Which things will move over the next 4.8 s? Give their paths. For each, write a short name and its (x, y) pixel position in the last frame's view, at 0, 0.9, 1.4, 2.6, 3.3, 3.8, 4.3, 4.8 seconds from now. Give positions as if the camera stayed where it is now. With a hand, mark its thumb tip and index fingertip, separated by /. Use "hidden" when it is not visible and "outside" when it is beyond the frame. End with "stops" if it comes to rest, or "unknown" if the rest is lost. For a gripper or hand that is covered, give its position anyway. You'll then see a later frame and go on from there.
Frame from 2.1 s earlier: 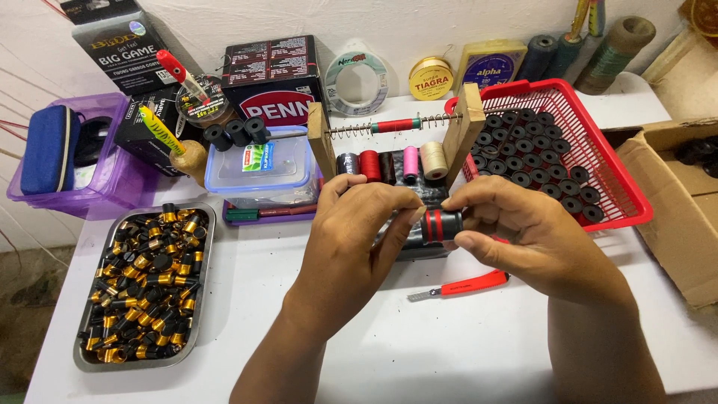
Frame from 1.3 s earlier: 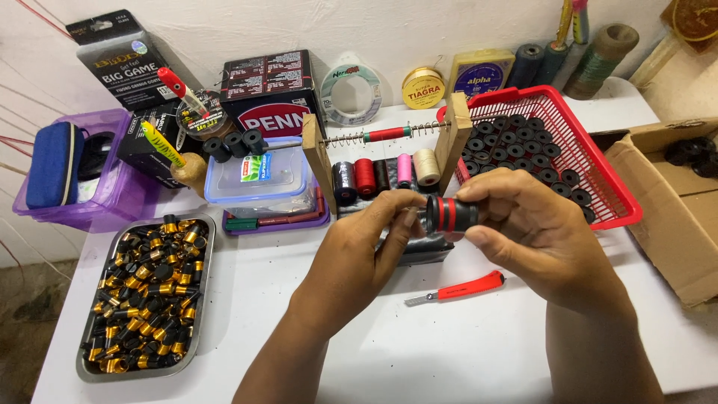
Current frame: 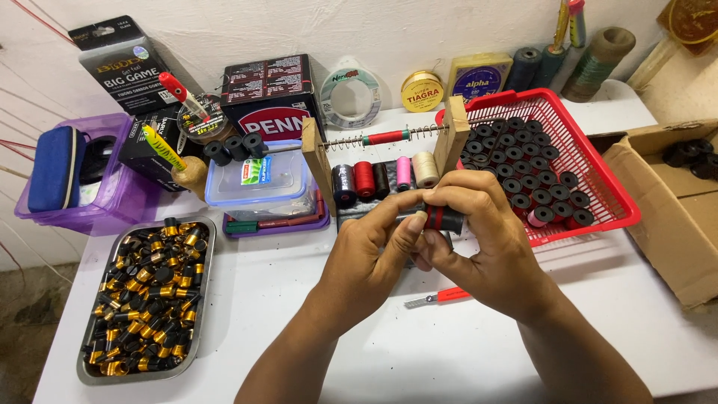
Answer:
black cylindrical grip with red thread bands: (443, 219) (446, 230) (444, 227) (440, 227) (432, 213) (465, 181) (430, 221) (432, 239)
left hand: (421, 221)/(435, 196) (424, 227)/(450, 221) (422, 227)/(445, 213) (421, 223)/(435, 210) (412, 218)/(423, 202) (435, 251)/(438, 249) (397, 223)/(399, 223) (394, 208)/(397, 210)
right hand: (427, 232)/(430, 196) (441, 239)/(443, 219) (440, 238)/(442, 218) (425, 238)/(430, 212) (442, 233)/(437, 189) (477, 200)/(474, 166) (443, 236)/(432, 206) (446, 260)/(433, 221)

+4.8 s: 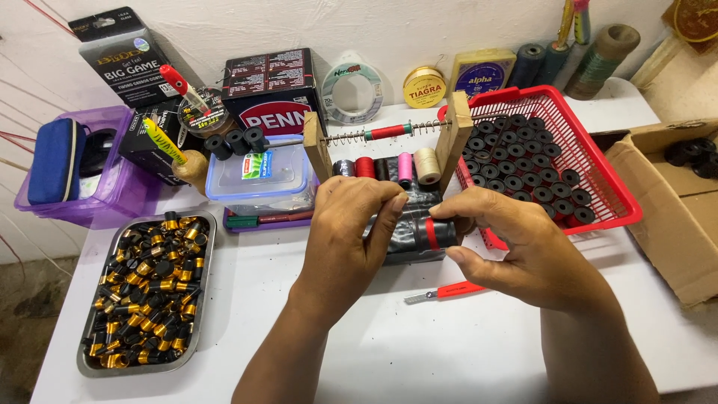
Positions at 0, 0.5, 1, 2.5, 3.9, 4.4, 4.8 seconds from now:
black cylindrical grip with red thread bands: (435, 233) (463, 247) (507, 172) (443, 248) (448, 196) (436, 232) (442, 241)
left hand: (399, 201)/(401, 203) (417, 208)/(420, 208) (440, 255)/(450, 244) (403, 200)/(405, 202) (403, 234)/(403, 234) (392, 202)/(392, 199) (400, 198)/(400, 197)
right hand: (449, 255)/(437, 215) (484, 266)/(470, 223) (529, 176)/(513, 158) (461, 271)/(445, 234) (464, 204)/(453, 182) (453, 250)/(437, 221) (459, 263)/(440, 230)

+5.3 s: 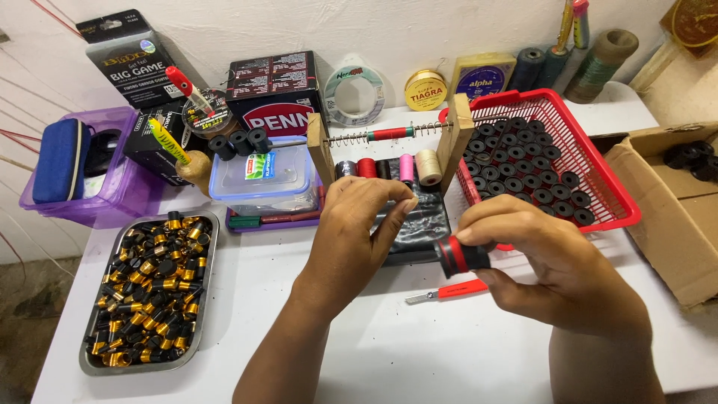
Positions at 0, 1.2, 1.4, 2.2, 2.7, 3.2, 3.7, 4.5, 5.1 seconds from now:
black cylindrical grip with red thread bands: (462, 255) (484, 182) (465, 194) (442, 254) (453, 263) (505, 252) (503, 174) (427, 231) (430, 235)
left hand: (411, 204)/(409, 202) (448, 298)/(447, 282) (426, 271)/(428, 269) (397, 206)/(397, 206) (403, 201)/(405, 201) (434, 227)/(435, 229) (448, 277)/(449, 274) (392, 216)/(391, 220) (402, 206)/(399, 206)
right hand: (481, 273)/(467, 242) (500, 195)/(494, 169) (480, 207)/(470, 180) (462, 277)/(444, 238) (471, 284)/(457, 249) (531, 276)/(522, 229) (525, 182)/(511, 160) (442, 248)/(430, 221) (442, 258)/(429, 230)

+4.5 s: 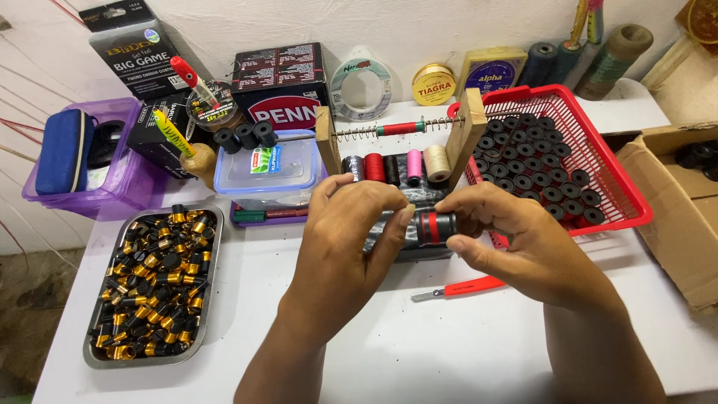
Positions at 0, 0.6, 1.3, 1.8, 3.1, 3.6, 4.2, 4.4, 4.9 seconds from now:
black cylindrical grip with red thread bands: (436, 227) (441, 231) (450, 248) (526, 170) (439, 233) (450, 238) (521, 171) (504, 168) (448, 201)
left hand: (404, 212)/(403, 215) (413, 201)/(410, 201) (417, 201)/(416, 203) (449, 238)/(452, 217) (410, 205)/(407, 204) (418, 208)/(416, 207) (446, 261)/(454, 240) (448, 273)/(451, 260) (415, 237)/(413, 231)
right hand: (451, 245)/(439, 217) (452, 254)/(440, 226) (471, 268)/(459, 244) (549, 183)/(545, 155) (454, 253)/(442, 226) (471, 264)/(461, 234) (542, 186)/(540, 159) (522, 182)/(521, 156) (466, 215)/(457, 191)

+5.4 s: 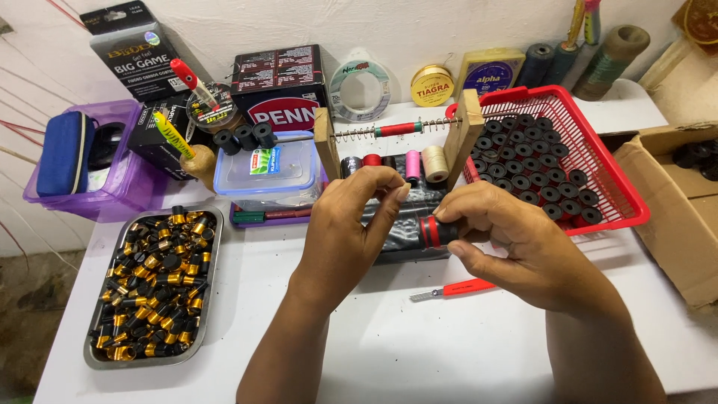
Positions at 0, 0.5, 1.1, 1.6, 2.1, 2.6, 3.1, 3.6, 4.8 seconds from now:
black cylindrical grip with red thread bands: (438, 230) (461, 231) (502, 169) (461, 189) (437, 232) (442, 240) (478, 231) (476, 180) (439, 237)
left hand: (402, 193)/(402, 190) (418, 203)/(415, 199) (443, 250)/(450, 228) (418, 243)/(418, 238) (406, 210)/(404, 205) (411, 207)/(408, 205) (420, 224)/(420, 226) (435, 266)/(435, 264) (415, 216)/(410, 217)
right hand: (454, 249)/(442, 221) (478, 252)/(469, 222) (522, 180)/(521, 155) (476, 205)/(470, 176) (453, 249)/(440, 220) (460, 261)/(445, 227) (503, 250)/(493, 212) (496, 191)/(490, 164) (460, 253)/(445, 224)

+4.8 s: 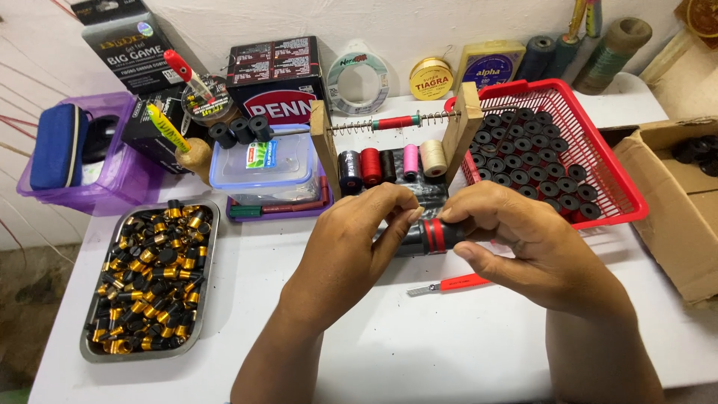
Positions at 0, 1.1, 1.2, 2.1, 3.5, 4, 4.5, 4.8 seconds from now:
black cylindrical grip with red thread bands: (440, 235) (424, 195) (418, 209) (394, 248) (421, 216) (405, 246) stops
left hand: (415, 213)/(410, 215) (408, 247)/(406, 243) (403, 248)/(401, 244) (379, 231)/(378, 231) (403, 248)/(403, 245) (390, 237)/(388, 238) stops
right hand: (461, 252)/(446, 221) (432, 207)/(426, 181) (426, 217)/(421, 194) (402, 265)/(397, 241) (430, 223)/(424, 205) (413, 255)/(409, 235) (412, 262)/(407, 242) (417, 261)/(412, 237)

